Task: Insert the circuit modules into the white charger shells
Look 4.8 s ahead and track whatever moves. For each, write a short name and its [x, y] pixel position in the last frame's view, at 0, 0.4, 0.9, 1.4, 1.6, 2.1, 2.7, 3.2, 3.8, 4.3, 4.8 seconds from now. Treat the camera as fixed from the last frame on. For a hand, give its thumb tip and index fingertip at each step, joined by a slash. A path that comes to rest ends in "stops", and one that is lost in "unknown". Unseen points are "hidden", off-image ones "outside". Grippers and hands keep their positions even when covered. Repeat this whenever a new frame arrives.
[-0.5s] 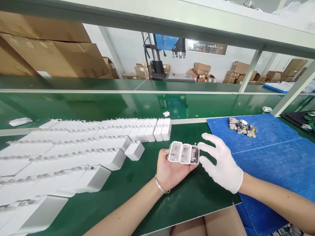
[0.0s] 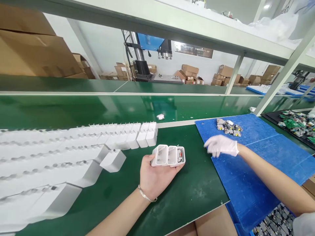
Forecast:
bunch of three white charger shells: [168, 156] [153, 148] [166, 151] [166, 152] [165, 152] [166, 153] [166, 153] [165, 156] [164, 159] [165, 159] [167, 157]
circuit module: [181, 155] [165, 145] [178, 151] [177, 152] [177, 151] [177, 152] [178, 152] [179, 157] hidden hidden hidden
circuit module: [160, 117] [160, 117] [160, 117] [160, 117] [160, 117] [172, 125] [185, 136] [170, 148] [175, 160] [175, 159] [176, 156]
left hand: [159, 152]/[162, 150] [142, 147]/[146, 141] [157, 149]/[163, 144] [157, 149]/[162, 144] [158, 149]/[163, 144] [158, 150]/[164, 145] [158, 149]/[164, 144] [155, 153]/[167, 144] [156, 157]/[170, 141] [157, 156]/[171, 141] [159, 153]/[172, 142]
right hand: [207, 151]/[206, 146] [186, 118]/[185, 113] [219, 117]/[222, 116] [213, 124]/[215, 124] [197, 114]/[198, 111] unknown

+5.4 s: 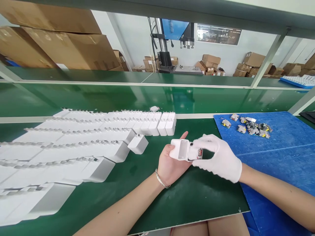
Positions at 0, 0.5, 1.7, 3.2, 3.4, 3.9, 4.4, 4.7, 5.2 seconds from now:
bunch of three white charger shells: [183, 150] [186, 152] [192, 158] [184, 150] [186, 150] [189, 151] stops
circuit module: hidden hidden [202, 165] hidden hidden [200, 156] stops
circuit module: [226, 123] [226, 123] [226, 123] [226, 123] [226, 123] [226, 123] [222, 125] stops
left hand: [178, 144]/[189, 132] [186, 146]/[185, 133] [183, 144]/[196, 138] [180, 143]/[191, 140] stops
right hand: [196, 157]/[193, 143] [198, 150]/[193, 137] [215, 124]/[200, 131] [194, 165]/[186, 157] [195, 164]/[187, 154] [227, 119]/[230, 125] [224, 124]/[223, 115] [221, 129]/[219, 117] [216, 127]/[222, 117]

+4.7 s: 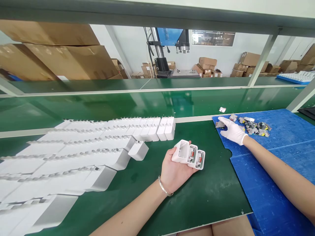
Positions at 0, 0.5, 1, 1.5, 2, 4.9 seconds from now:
bunch of three white charger shells: [189, 155] [189, 155] [188, 155] [182, 157] [183, 162] [245, 104]
circuit module: [220, 125] [219, 127] [221, 124] [193, 157] [191, 160] hidden
left hand: [179, 146]/[189, 142] [180, 145]/[190, 142] [179, 146]/[189, 142] [180, 152]/[188, 138] [180, 157]/[188, 137] unknown
right hand: [220, 131]/[218, 118] [216, 128]/[221, 118] [217, 127]/[220, 121] [198, 162]/[189, 156] [201, 166]/[194, 154] [264, 104]/[273, 102]

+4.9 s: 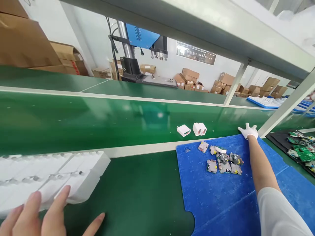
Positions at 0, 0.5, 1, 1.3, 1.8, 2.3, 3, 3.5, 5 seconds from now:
bunch of four white charger shells: hidden hidden hidden [66, 195] [96, 193] outside hidden hidden outside
circuit module: hidden [239, 128] [227, 192] [226, 201] outside outside hidden outside outside
right hand: [239, 128]/[247, 126] [235, 125]/[237, 125] [226, 191]/[224, 174] [225, 213]/[220, 186] outside/[220, 207] outside unknown

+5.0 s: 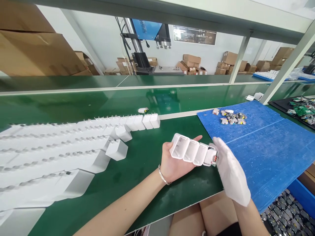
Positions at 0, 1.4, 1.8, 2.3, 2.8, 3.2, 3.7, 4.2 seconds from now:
bunch of four white charger shells: [193, 151] [190, 147] [190, 146] [188, 144] [187, 148] [188, 148] [189, 150] [191, 152]
circuit module: [212, 156] [205, 153] [205, 152] [203, 149] hidden hidden hidden [208, 161]
circuit module: [224, 121] hidden [219, 133] [217, 135] [206, 153] [206, 153] [205, 156] [205, 156]
left hand: [174, 140]/[201, 137] [178, 137]/[195, 138] [178, 136]/[196, 138] [176, 138]/[193, 135] [174, 145]/[195, 135] [175, 144]/[196, 135] [177, 148]/[197, 134] [177, 143]/[199, 138]

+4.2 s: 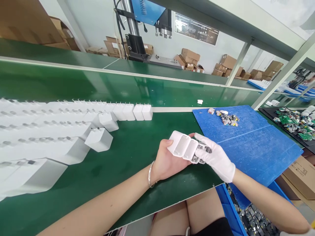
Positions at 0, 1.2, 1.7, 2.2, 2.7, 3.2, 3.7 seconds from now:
bunch of four white charger shells: [186, 148] [182, 142] [181, 139] [177, 136] [177, 140] stops
circuit module: [202, 159] [196, 146] [195, 144] [192, 139] hidden hidden hidden
circuit module: [199, 153] [189, 144] [189, 142] [187, 138] hidden hidden hidden
circuit module: [200, 102] [207, 103] [200, 125] [195, 121] [188, 138] [189, 139] [191, 139]
left hand: [172, 138]/[194, 135] [169, 133]/[187, 133] [169, 132]/[186, 131] [165, 131]/[181, 128] [166, 136]/[184, 129] [169, 138]/[185, 129] [166, 136]/[183, 129]
right hand: [196, 150]/[194, 134] [202, 100]/[204, 98] [203, 130]/[201, 118] [197, 127]/[200, 121] [191, 149]/[193, 144] [191, 150]/[193, 147] [192, 152]/[194, 147]

